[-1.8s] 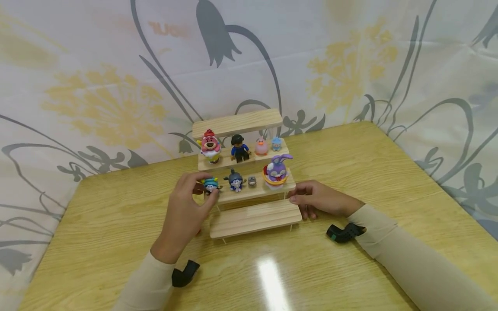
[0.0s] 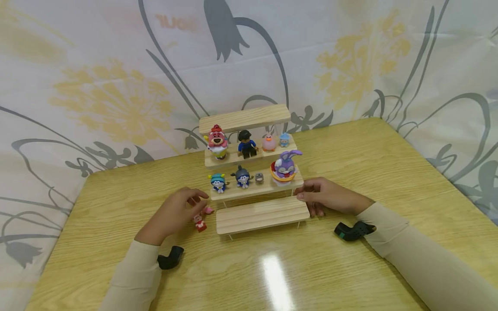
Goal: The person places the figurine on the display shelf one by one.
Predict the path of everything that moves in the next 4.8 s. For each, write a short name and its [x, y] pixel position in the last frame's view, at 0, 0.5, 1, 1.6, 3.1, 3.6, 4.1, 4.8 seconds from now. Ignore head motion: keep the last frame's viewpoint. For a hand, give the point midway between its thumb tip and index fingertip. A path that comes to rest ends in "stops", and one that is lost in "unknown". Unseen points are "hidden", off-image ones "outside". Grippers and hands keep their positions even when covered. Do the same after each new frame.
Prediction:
tiny round pink figurine: [209, 210] [210, 210] [210, 210] [210, 211] [182, 172] [218, 184] [268, 206] [272, 213]
left hand: [211, 201] [213, 207] [215, 210] [215, 211] [187, 172] [224, 186] [272, 207] [276, 213]

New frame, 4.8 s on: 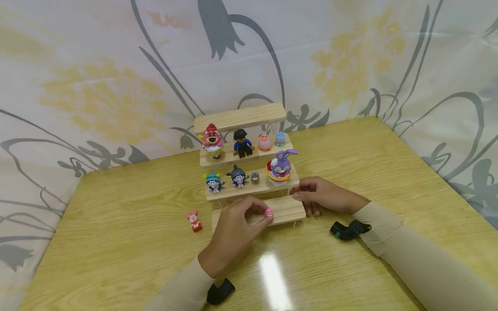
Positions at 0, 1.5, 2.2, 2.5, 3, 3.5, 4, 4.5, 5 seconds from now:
left hand: [273, 213] [257, 217] [219, 221] [201, 212] [200, 213] [200, 217] stops

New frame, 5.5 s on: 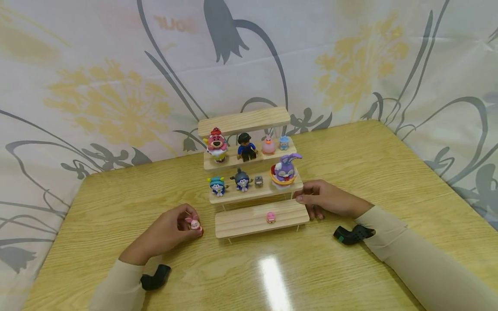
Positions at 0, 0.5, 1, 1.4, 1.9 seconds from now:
pink and red Piglet figurine: [196, 225] [198, 223] [198, 218] [218, 216] hidden
left hand: [203, 225] [204, 220] [206, 217] [225, 212] unknown

